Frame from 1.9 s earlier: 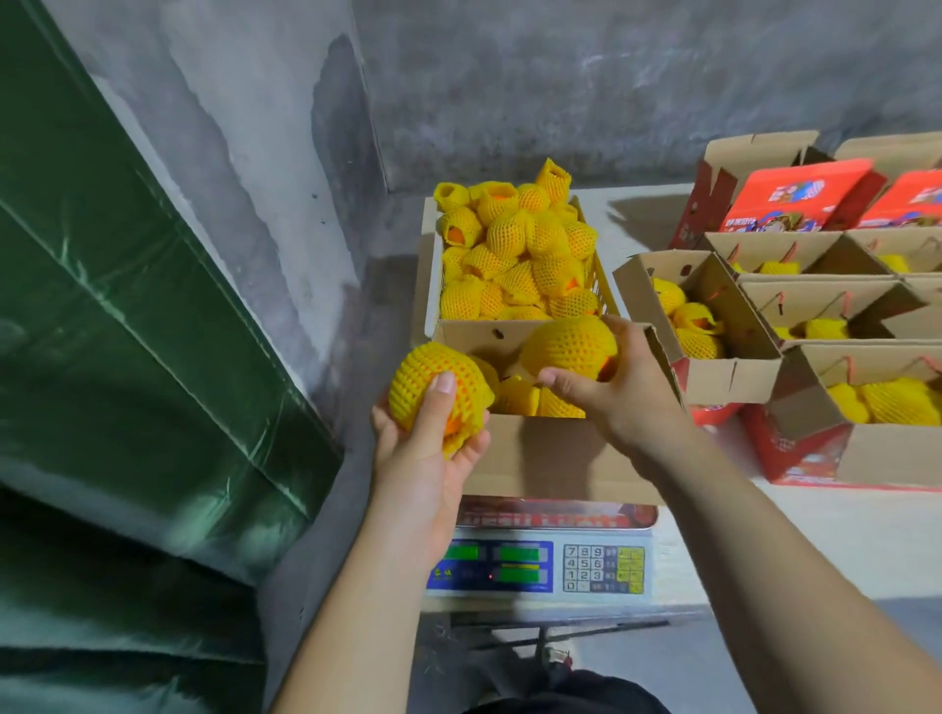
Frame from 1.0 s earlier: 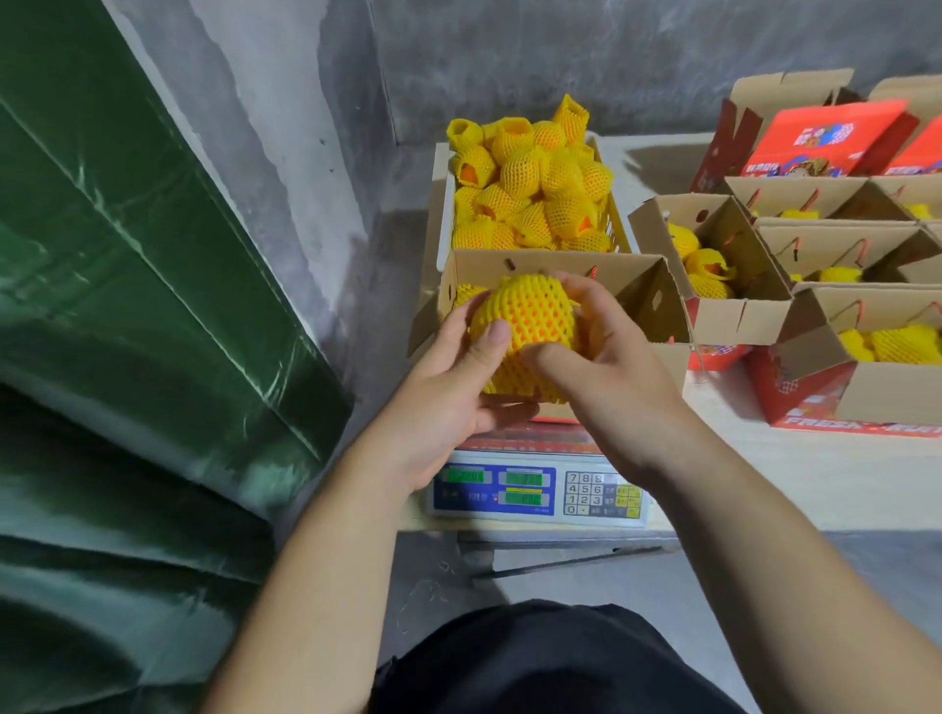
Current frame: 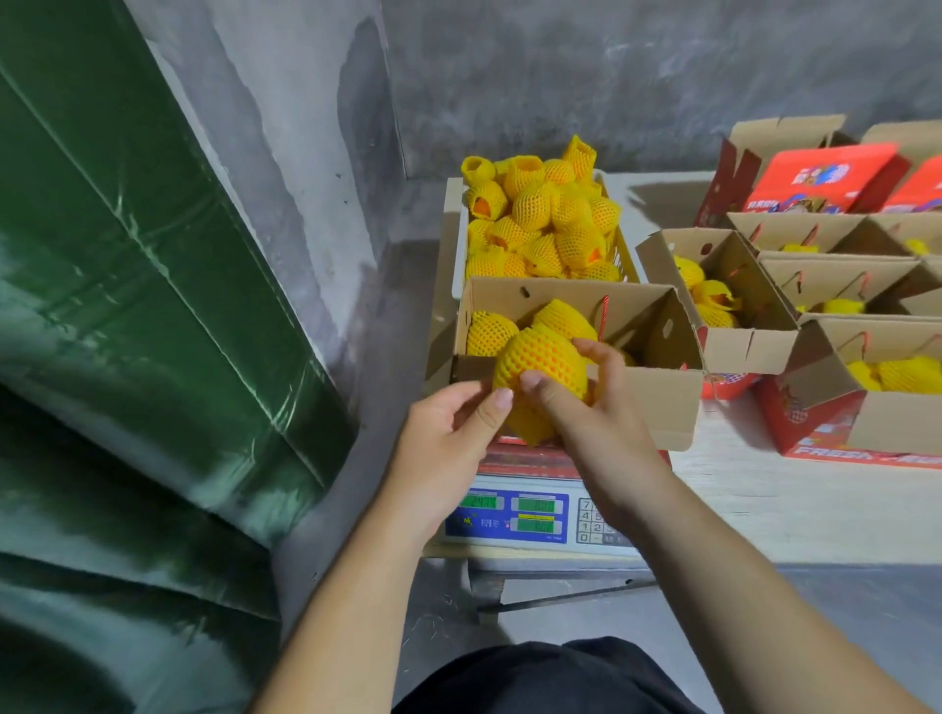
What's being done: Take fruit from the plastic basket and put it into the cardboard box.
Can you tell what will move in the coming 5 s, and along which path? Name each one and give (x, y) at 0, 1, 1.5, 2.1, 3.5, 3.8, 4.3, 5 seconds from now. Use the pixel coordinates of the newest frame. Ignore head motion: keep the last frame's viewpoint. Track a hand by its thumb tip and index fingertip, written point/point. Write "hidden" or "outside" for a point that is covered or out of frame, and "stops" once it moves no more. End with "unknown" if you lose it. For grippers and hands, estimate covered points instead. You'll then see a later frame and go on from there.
fruit in yellow foam net: (540, 380) (634, 359) stops
fruit in yellow foam net: hidden hidden hidden hidden (521, 240) (519, 232) (553, 311) (459, 386)
fruit in yellow foam net: hidden hidden hidden hidden (563, 234) (583, 224) (600, 244) hidden
left hand: (505, 386)/(509, 383) (479, 380)/(494, 361) (494, 378)/(512, 367) (527, 254)/(546, 248) (556, 240)/(544, 189) (565, 209)/(513, 183) (602, 208)/(576, 227) (453, 319)/(470, 313)
right hand: (526, 373)/(562, 335) (515, 400)/(515, 338) (515, 395)/(509, 342) (632, 275)/(640, 245) (573, 224)/(580, 200) (587, 219)/(603, 191) (605, 194)/(615, 187) (565, 320)/(602, 266)

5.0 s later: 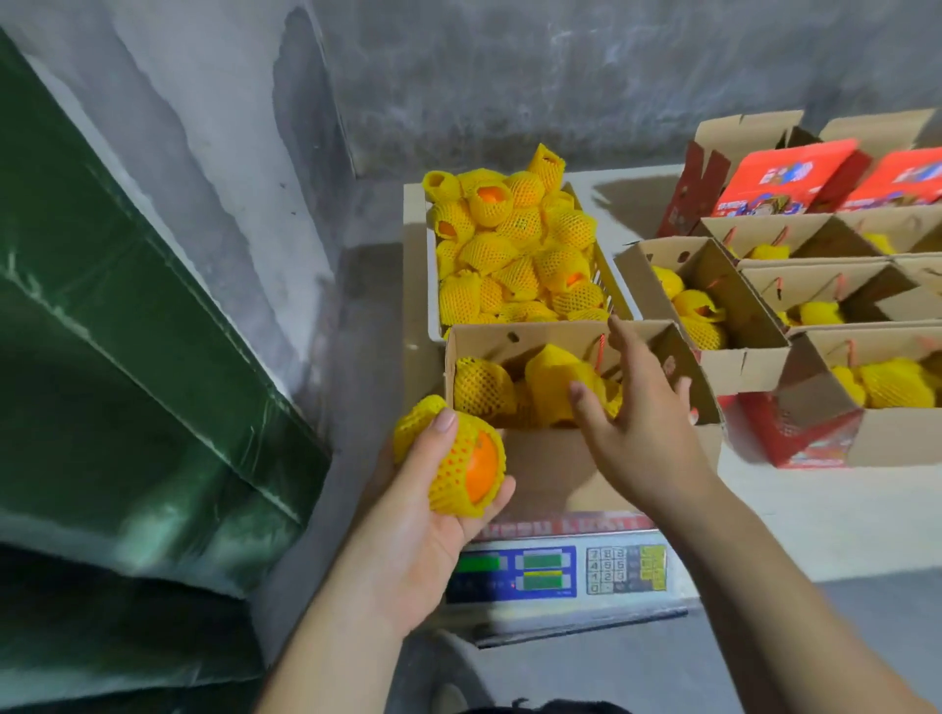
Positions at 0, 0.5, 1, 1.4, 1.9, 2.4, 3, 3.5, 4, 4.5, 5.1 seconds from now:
fruit in yellow foam net: (453, 459) (504, 434) (494, 405) stops
fruit in yellow foam net: hidden hidden hidden hidden hidden (464, 294) (464, 294) (460, 290) (502, 295) (607, 406) (607, 406)
fruit in yellow foam net: (561, 269) (561, 269) (561, 269) (561, 269) (561, 269) (561, 269) (561, 269) (561, 250) (576, 301) (697, 336) (596, 430)
left hand: (453, 424)/(467, 400) (535, 489)/(449, 417) (469, 519)/(471, 482) (486, 522)/(496, 486) (508, 515)/(528, 485) (493, 324)/(507, 300) (487, 286)/(471, 280) (476, 318)/(464, 274) (521, 263)/(494, 263) (491, 302)/(492, 287) (562, 464)/(536, 411)
right hand: (571, 387)/(607, 320) (527, 532)/(546, 419) (568, 408)/(573, 342) (573, 472)/(556, 453) (548, 495)/(518, 474) (577, 354)/(568, 325) (552, 291)/(558, 248) (550, 276)/(566, 233) (567, 292)/(571, 279) (703, 312)/(704, 296) (644, 451)/(626, 382)

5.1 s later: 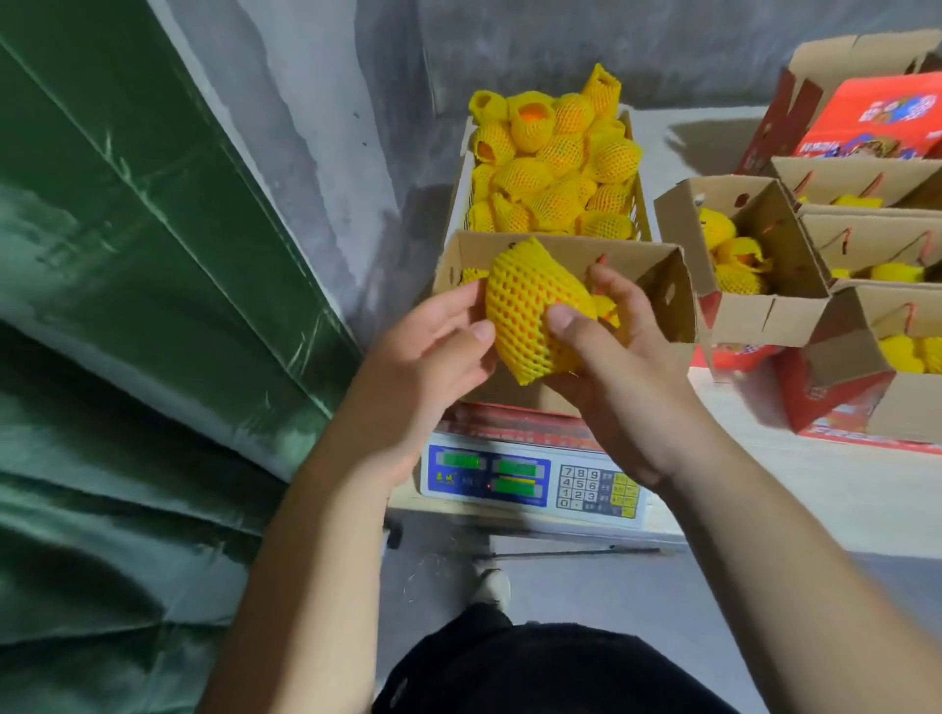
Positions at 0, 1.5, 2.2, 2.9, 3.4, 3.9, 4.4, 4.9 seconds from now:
fruit in yellow foam net: (585, 318) (585, 318) (585, 318) (585, 318) (585, 318) (609, 320) (594, 323) (597, 172)
fruit in yellow foam net: (537, 312) (635, 289) (635, 289) (627, 284) (628, 286) (630, 294) stops
left hand: (487, 328)/(487, 291) (439, 352)/(444, 328) (418, 326)/(426, 302) (455, 232)/(466, 209) (558, 257)/(565, 242) (625, 338)/(589, 294) (617, 332)/(577, 305) (574, 178)/(570, 178)
right hand: (556, 318)/(578, 275) (630, 328)/(627, 295) (615, 313)/(617, 283) (625, 290)/(657, 267) (609, 303)/(634, 254) (633, 227)/(635, 192) (589, 266)/(572, 240) (573, 199)/(591, 154)

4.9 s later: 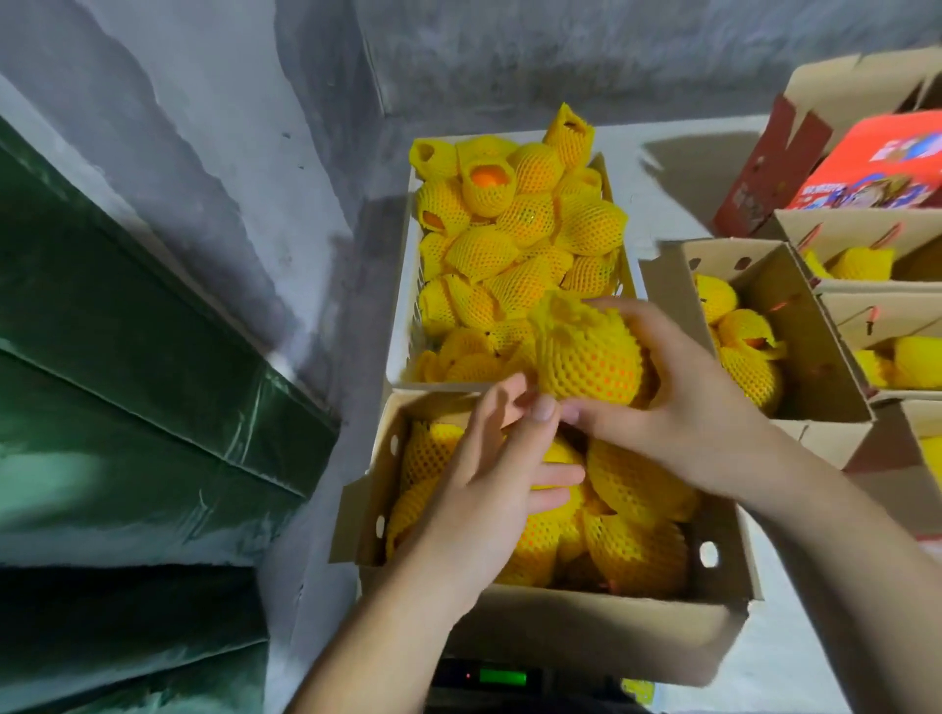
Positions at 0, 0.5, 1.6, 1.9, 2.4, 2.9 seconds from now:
fruit in yellow foam net: (589, 353) (531, 287) stops
fruit in yellow foam net: hidden hidden (588, 504) (589, 607) stops
left hand: (558, 397)/(549, 364) (588, 411)/(584, 376) (445, 488)/(479, 466) (440, 645)/(479, 625) outside outside
right hand: (557, 412)/(576, 310) (554, 321)/(605, 256) (566, 596)/(585, 448) outside/(567, 605) outside outside

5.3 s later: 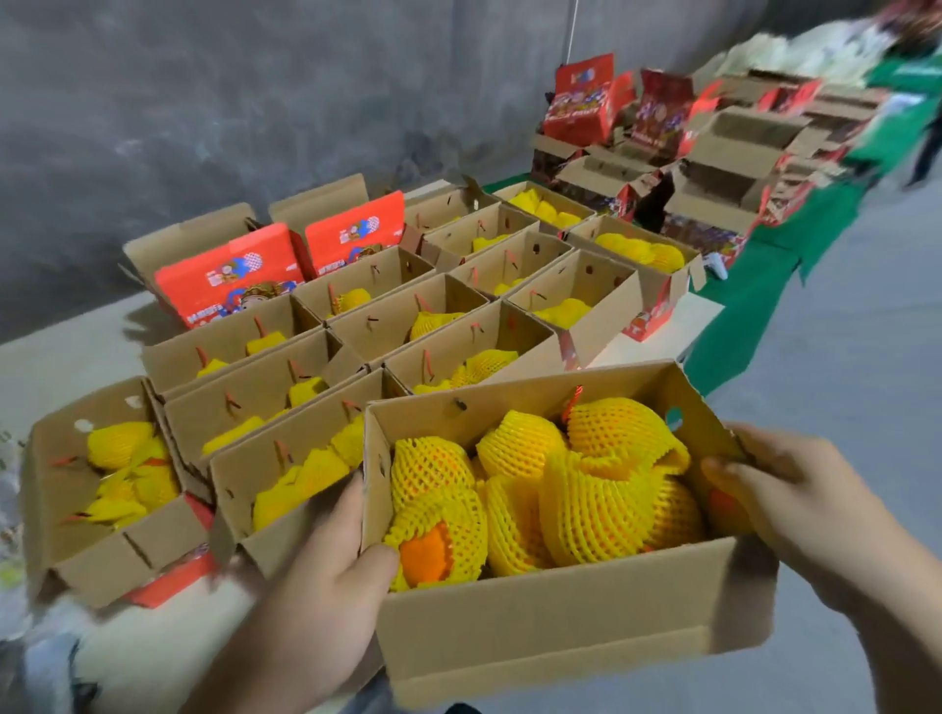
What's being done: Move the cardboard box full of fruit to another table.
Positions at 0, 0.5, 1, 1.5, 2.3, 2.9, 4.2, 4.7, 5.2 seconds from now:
open cardboard fruit box: (567, 530) (649, 294) (673, 186) (670, 185) (665, 188) (658, 191) (658, 191) (658, 191) hidden
open cardboard fruit box: (474, 361) (474, 361) (474, 361) (474, 361) (474, 361) (474, 361) (658, 316) (708, 323) (631, 454)
right hand: (703, 459)/(673, 441) (757, 230)/(744, 209) (746, 174)/(745, 132) (712, 172)/(714, 182) (714, 175)/(703, 182) (698, 159)/(684, 151) (667, 289)/(652, 287) (718, 298)/(719, 279) (664, 355)/(651, 368)

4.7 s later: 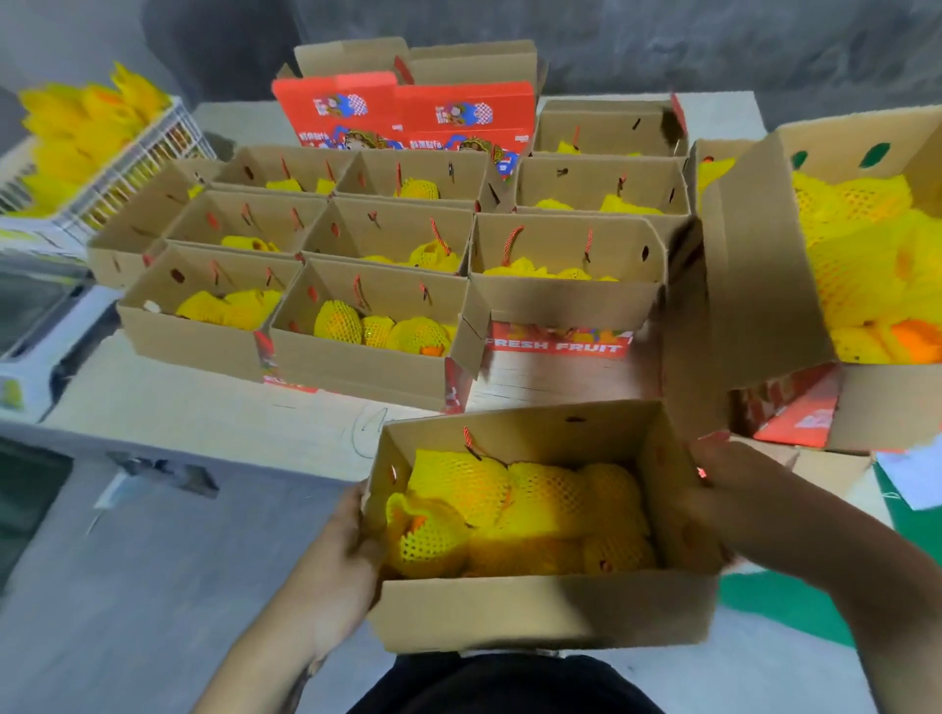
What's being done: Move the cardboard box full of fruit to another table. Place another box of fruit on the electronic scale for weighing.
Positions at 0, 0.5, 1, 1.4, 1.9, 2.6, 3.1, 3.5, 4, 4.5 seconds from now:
open cardboard fruit box: (537, 527) (188, 514) outside outside outside outside outside stops
left hand: (391, 527)/(410, 502) outside outside outside outside outside outside outside outside outside
right hand: (709, 533)/(721, 511) (51, 440)/(55, 440) outside outside outside outside outside outside outside (24, 200)/(54, 183)

